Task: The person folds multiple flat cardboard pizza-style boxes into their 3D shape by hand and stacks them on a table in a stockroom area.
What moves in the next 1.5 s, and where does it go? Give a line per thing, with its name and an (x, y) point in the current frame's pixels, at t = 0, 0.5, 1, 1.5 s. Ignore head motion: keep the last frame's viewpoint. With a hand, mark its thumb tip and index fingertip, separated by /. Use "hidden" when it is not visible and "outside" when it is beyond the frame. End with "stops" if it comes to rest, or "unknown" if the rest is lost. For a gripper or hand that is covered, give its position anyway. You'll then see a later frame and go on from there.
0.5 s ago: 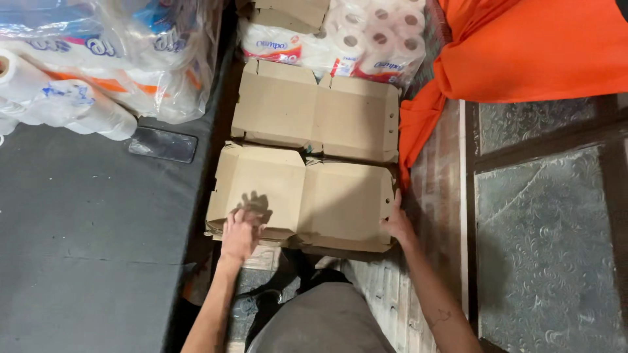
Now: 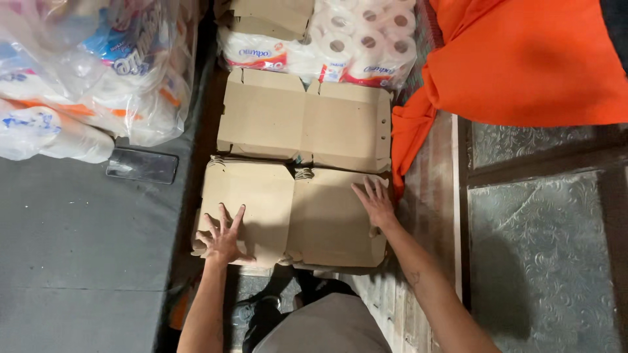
flat brown cardboard box blank: (292, 216) (292, 213) (294, 216) (279, 219)
left hand: (253, 262)/(242, 205) (252, 259)/(243, 204) (247, 259)/(244, 208) (129, 316)/(108, 306)
right hand: (378, 222)/(351, 185) (366, 247)/(358, 204) (355, 272)/(356, 216) (221, 257)/(207, 245)

